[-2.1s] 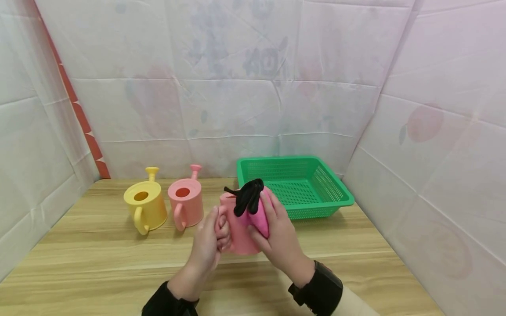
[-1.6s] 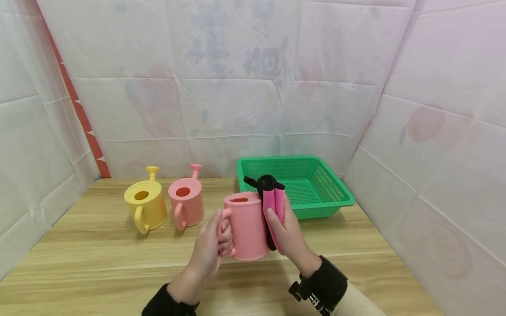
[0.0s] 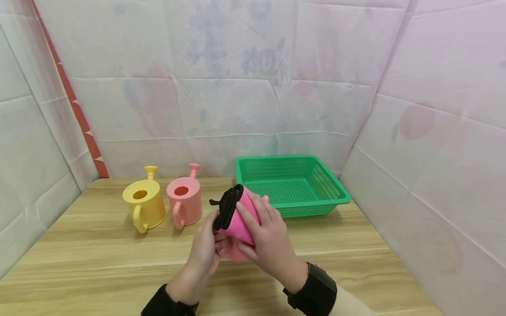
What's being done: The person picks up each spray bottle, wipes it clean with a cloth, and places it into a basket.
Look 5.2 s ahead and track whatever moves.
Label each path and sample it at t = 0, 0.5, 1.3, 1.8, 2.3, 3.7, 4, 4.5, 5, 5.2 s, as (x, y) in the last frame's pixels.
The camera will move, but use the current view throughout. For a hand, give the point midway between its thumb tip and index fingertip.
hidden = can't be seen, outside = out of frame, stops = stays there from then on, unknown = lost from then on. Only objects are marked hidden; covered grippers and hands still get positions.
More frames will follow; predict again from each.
pink watering can without sprinkler head: (237, 232) (227, 204) (247, 236) (233, 219) (224, 202) (237, 208) (228, 201) (238, 220) (238, 219) (234, 210)
pink cloth with black trim: (236, 215) (232, 227) (242, 205) (235, 219) (231, 226) (264, 202) (245, 207) (243, 201) (239, 207) (235, 214)
left hand: (228, 216) (204, 206) (230, 229) (221, 211) (203, 204) (215, 206) (209, 202) (227, 208) (230, 205) (220, 205)
right hand: (244, 222) (239, 239) (251, 214) (242, 229) (240, 237) (265, 198) (251, 212) (249, 208) (247, 216) (245, 225)

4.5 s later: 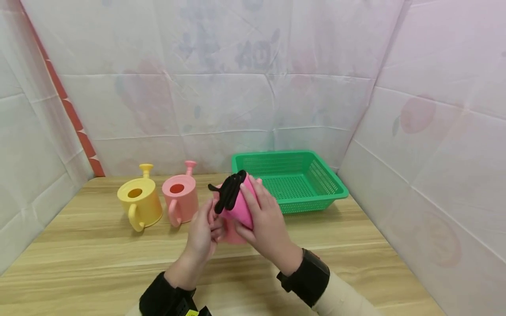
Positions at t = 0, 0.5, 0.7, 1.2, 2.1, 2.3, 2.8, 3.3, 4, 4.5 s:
pink watering can without sprinkler head: (233, 218) (233, 216) (230, 207) (222, 196) (238, 227) (236, 225) (225, 202) (223, 197) (237, 214) (233, 209)
pink cloth with black trim: (238, 198) (234, 205) (230, 212) (228, 220) (240, 198) (238, 203) (230, 219) (232, 220) (264, 201) (257, 201)
left hand: (222, 206) (225, 203) (215, 203) (203, 199) (226, 215) (226, 210) (208, 203) (203, 200) (217, 209) (210, 207)
right hand: (245, 206) (243, 213) (240, 222) (237, 231) (247, 205) (245, 211) (240, 228) (242, 227) (266, 193) (261, 201)

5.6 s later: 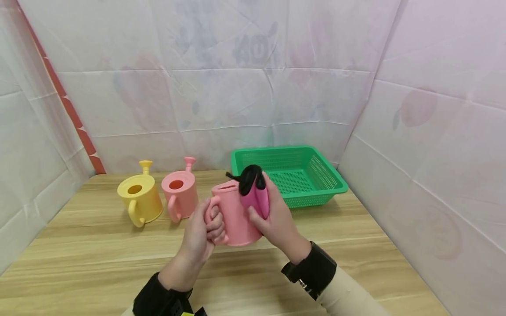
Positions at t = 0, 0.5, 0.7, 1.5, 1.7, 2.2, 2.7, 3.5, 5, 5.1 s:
pink watering can without sprinkler head: (236, 213) (230, 205) (226, 200) (235, 219) (242, 226) (234, 210) (224, 194) (235, 213) (237, 217) (237, 219)
pink cloth with black trim: (254, 191) (255, 197) (241, 206) (237, 205) (243, 197) (233, 212) (231, 219) (264, 201) stops
left hand: (216, 209) (209, 205) (206, 202) (227, 208) (228, 216) (223, 203) (203, 202) (210, 214) (207, 217) (208, 218)
right hand: (260, 193) (258, 195) (249, 210) (245, 211) (250, 205) (243, 220) (241, 227) (265, 194) (274, 203) (275, 202)

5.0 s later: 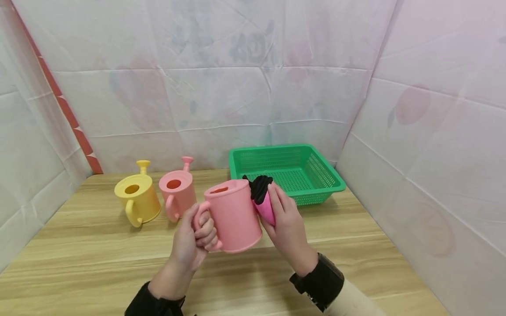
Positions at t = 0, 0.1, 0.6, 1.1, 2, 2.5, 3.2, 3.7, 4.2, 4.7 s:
pink watering can without sprinkler head: (234, 216) (235, 218) (240, 227) (242, 229) (237, 224) (239, 226) (235, 219) (238, 225) (234, 221) (222, 210)
pink cloth with black trim: (263, 199) (264, 199) (275, 190) (276, 191) (267, 197) (275, 190) (263, 198) (274, 189) (263, 200) (267, 224)
left hand: (204, 216) (205, 218) (213, 225) (214, 224) (209, 222) (210, 222) (202, 218) (207, 222) (202, 219) (188, 213)
right hand: (271, 202) (273, 201) (282, 189) (284, 189) (275, 195) (283, 187) (270, 198) (281, 188) (271, 199) (268, 212)

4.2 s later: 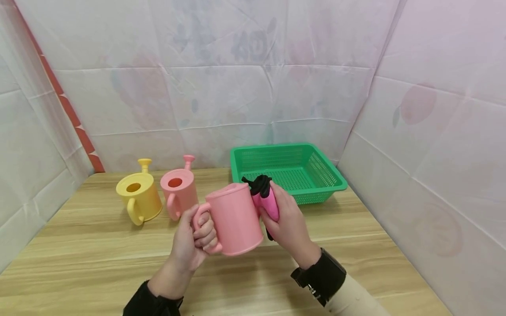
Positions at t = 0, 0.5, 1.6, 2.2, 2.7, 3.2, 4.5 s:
pink watering can without sprinkler head: (235, 219) (224, 208) (227, 211) (233, 217) (225, 211) (228, 212) (231, 214)
pink cloth with black trim: (265, 198) (268, 223) (272, 220) (278, 212) (271, 224) (276, 226) (276, 221)
left hand: (203, 217) (189, 211) (191, 214) (198, 219) (188, 216) (190, 216) (194, 219)
right hand: (272, 198) (269, 211) (276, 210) (283, 203) (270, 214) (274, 214) (277, 208)

